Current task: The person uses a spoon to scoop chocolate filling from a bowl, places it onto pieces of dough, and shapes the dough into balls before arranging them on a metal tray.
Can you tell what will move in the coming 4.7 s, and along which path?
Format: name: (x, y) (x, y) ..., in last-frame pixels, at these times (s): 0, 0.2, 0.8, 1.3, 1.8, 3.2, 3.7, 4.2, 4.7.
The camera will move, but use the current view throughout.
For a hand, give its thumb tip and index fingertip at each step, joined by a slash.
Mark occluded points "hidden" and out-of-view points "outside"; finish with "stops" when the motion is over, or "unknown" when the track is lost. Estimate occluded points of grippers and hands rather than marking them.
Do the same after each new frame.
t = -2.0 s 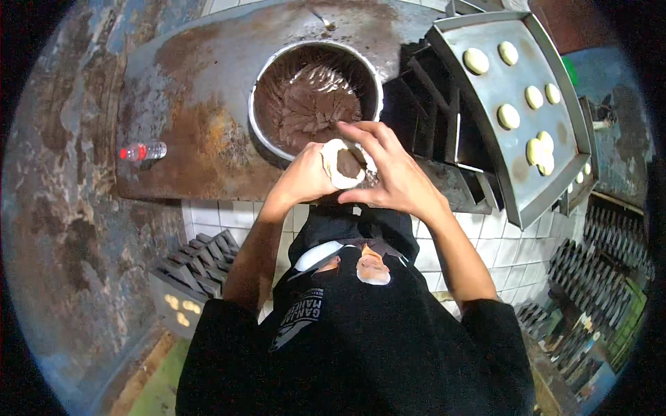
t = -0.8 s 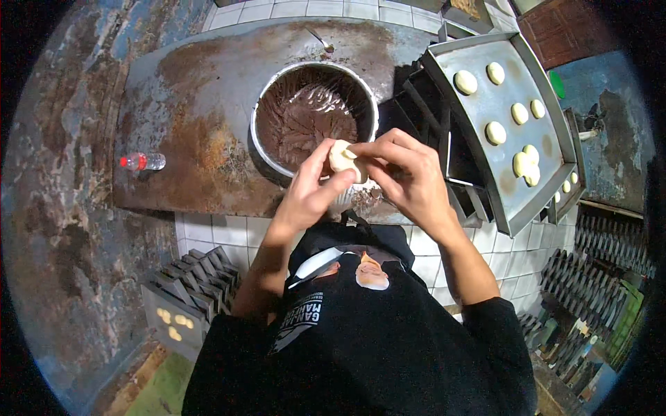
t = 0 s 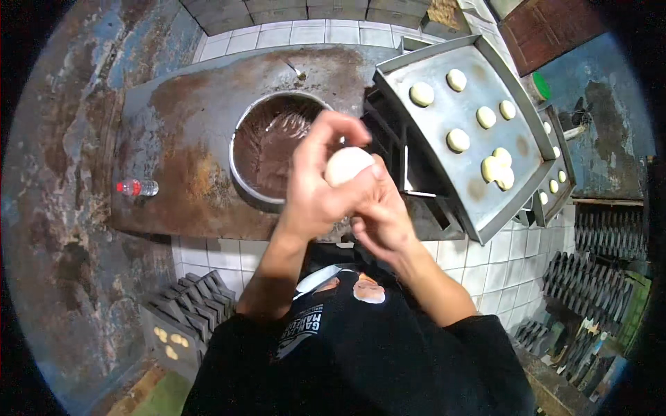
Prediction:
pale dough ball: (349, 167) (439, 185) (507, 172) (491, 71) (479, 72) stops
pale dough ball: (505, 179) (505, 179) (505, 179) (505, 179) (505, 179) (435, 152) (323, 171) (309, 208) (244, 223)
left hand: (371, 168)/(358, 139) (474, 204)/(464, 159) (511, 183)/(513, 143) (493, 143)/(485, 101) (482, 158)/(481, 138) (407, 109)/(423, 147) (294, 138)/(304, 134) (319, 217)/(312, 192) (252, 225)/(240, 211)
right hand: (367, 179)/(363, 156) (440, 179)/(430, 160) (518, 194)/(524, 158) (490, 77)/(489, 65) (482, 64)/(476, 53) (432, 163)/(437, 151) (326, 124)/(323, 145) (367, 218)/(374, 215) (335, 171)/(325, 165)

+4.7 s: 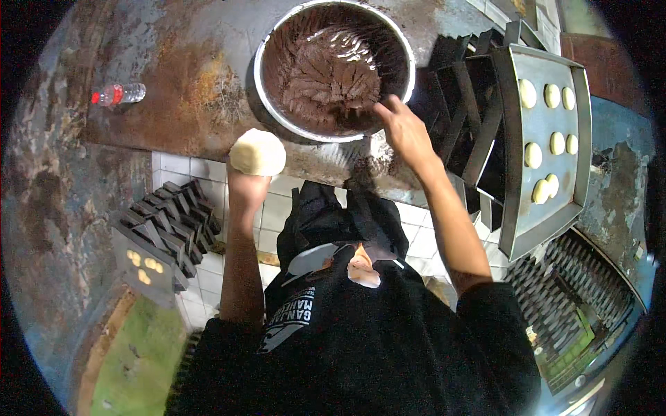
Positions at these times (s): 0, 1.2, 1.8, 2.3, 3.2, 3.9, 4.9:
pale dough ball: (258, 154) (312, 131) (372, 173) (388, 176) (452, 204) (572, 243) (566, 230)
left hand: (269, 159)/(254, 139) (334, 138)/(328, 128) (374, 198)/(381, 172) (397, 195)/(401, 168) (459, 194)/(460, 172) (582, 276)/(596, 253) (579, 248)/(599, 224)
right hand: (390, 120)/(379, 108) (364, 171)/(344, 147) (371, 212)/(389, 145) (407, 200)/(423, 149) (448, 245)/(484, 194) (577, 260)/(583, 230) (567, 257)/(571, 243)

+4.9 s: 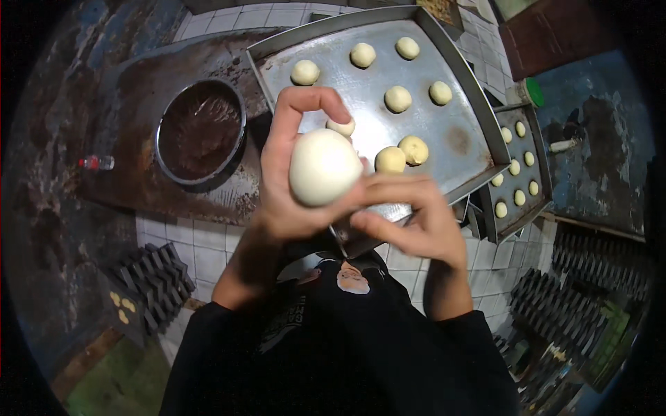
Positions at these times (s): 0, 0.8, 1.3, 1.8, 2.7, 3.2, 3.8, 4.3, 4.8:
pale dough ball: (325, 166) hidden hidden hidden (364, 186) stops
pale dough ball: (413, 151) (413, 151) (414, 152) (407, 172) (162, 152) (196, 184) (168, 206) (144, 207) (149, 192)
metal spoon: hidden hidden hidden hidden (141, 209) (182, 196) (209, 189) (185, 183) (160, 177)
left hand: (372, 179)/(347, 114) (316, 192)/(275, 146) (382, 190)/(383, 177) (381, 140)/(390, 157) (133, 125)/(144, 146) (200, 187)/(202, 168) (170, 211)/(165, 197) (149, 211)/(146, 200) (129, 189)/(152, 180)
right hand: (372, 208)/(367, 184) (348, 221)/(333, 171) (419, 158)/(408, 144) (404, 184)/(406, 167) (157, 114)/(162, 130) (178, 150)/(194, 153) (220, 196)/(214, 183) (201, 169)/(202, 164) (174, 181)/(166, 174)

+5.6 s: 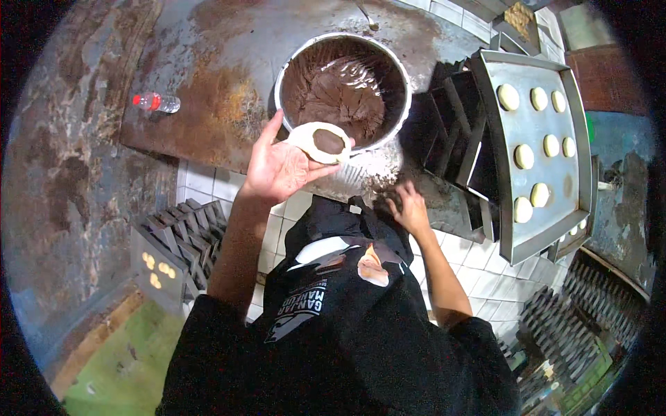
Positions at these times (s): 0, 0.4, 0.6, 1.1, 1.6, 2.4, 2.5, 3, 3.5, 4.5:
pale dough ball: (321, 142) (353, 180) (356, 179) (365, 162) (357, 166) (400, 141) (414, 139) (511, 203) (532, 201) hidden
left hand: (278, 109)/(335, 130) (332, 123)/(379, 170) (330, 128)/(379, 176) (375, 185)/(371, 159) (350, 163)/(367, 139) (417, 143)/(409, 117) (451, 146)/(435, 117) (569, 241)/(581, 209) (561, 222)/(577, 192) (553, 184)/(555, 130)
right hand: (390, 207)/(395, 184) (372, 201)/(345, 145) (368, 205)/(352, 167) (373, 174)/(372, 152) (354, 201)/(353, 138) (430, 160)/(430, 131) (454, 162)/(446, 139) (553, 230)/(554, 199) (566, 238)/(576, 217) (562, 185)/(567, 165)

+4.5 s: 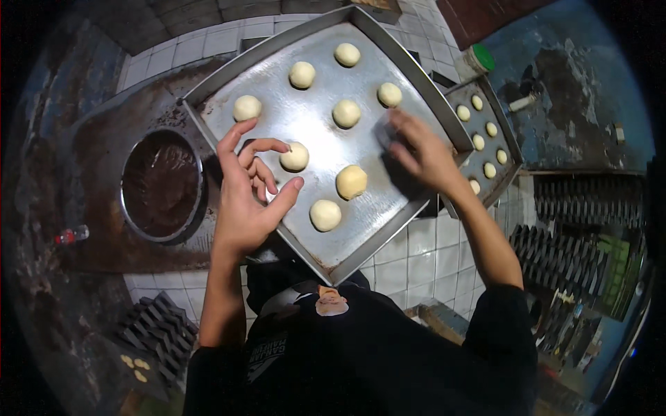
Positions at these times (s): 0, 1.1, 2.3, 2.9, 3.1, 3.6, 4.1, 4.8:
pale dough ball: (351, 181) (138, 222) (162, 258) (129, 274) (127, 275) (129, 272) (137, 253) (167, 246)
left hand: (297, 181)/(251, 122) (83, 210)/(113, 216) (159, 264)/(152, 246) (133, 272)/(126, 264) (131, 270)/(128, 266) (135, 269)/(129, 266) (139, 255)/(132, 248) (163, 261)/(163, 247)
right hand: (394, 149)/(391, 121) (107, 205)/(120, 212) (243, 246)/(250, 240) (174, 218)/(170, 213) (181, 218)/(178, 212) (175, 219)/(169, 209) (144, 250)/(127, 245) (181, 269)/(174, 231)

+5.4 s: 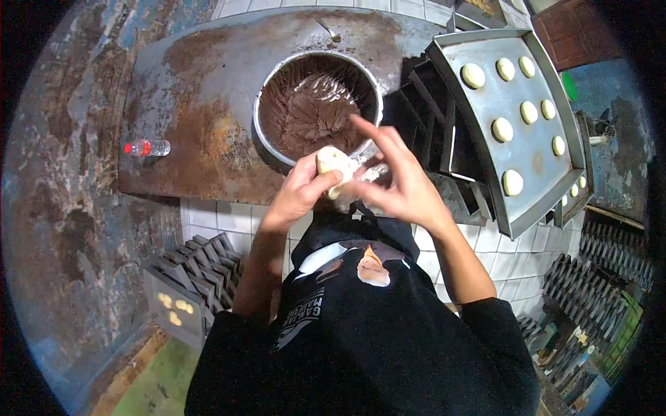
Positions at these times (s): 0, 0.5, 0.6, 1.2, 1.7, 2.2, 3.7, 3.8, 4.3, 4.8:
pale dough ball: (336, 170) (353, 161) (358, 158) (538, 168) (574, 204) (572, 179) (644, 226) stops
square metal baking tray: (515, 125) (515, 125) (515, 125) (515, 125) (515, 125) (515, 125) (594, 166) (595, 168) (584, 178) (602, 179)
left hand: (345, 177)/(352, 164) (357, 165)/(363, 152) (363, 159)/(367, 144) (537, 182)/(534, 147) (586, 220)/(591, 167) (559, 185)/(565, 153) (570, 152)/(560, 135) (590, 156)/(580, 138) (528, 135)/(516, 118) (513, 166)/(510, 148)
right hand: (350, 184)/(352, 137) (368, 178)/(365, 144) (368, 190)/(376, 118) (502, 177)/(498, 145) (561, 208)/(555, 187) (565, 187)/(570, 166) (572, 226)/(570, 221) (579, 223)/(579, 218) (568, 211)/(566, 209) (535, 180)/(536, 162)

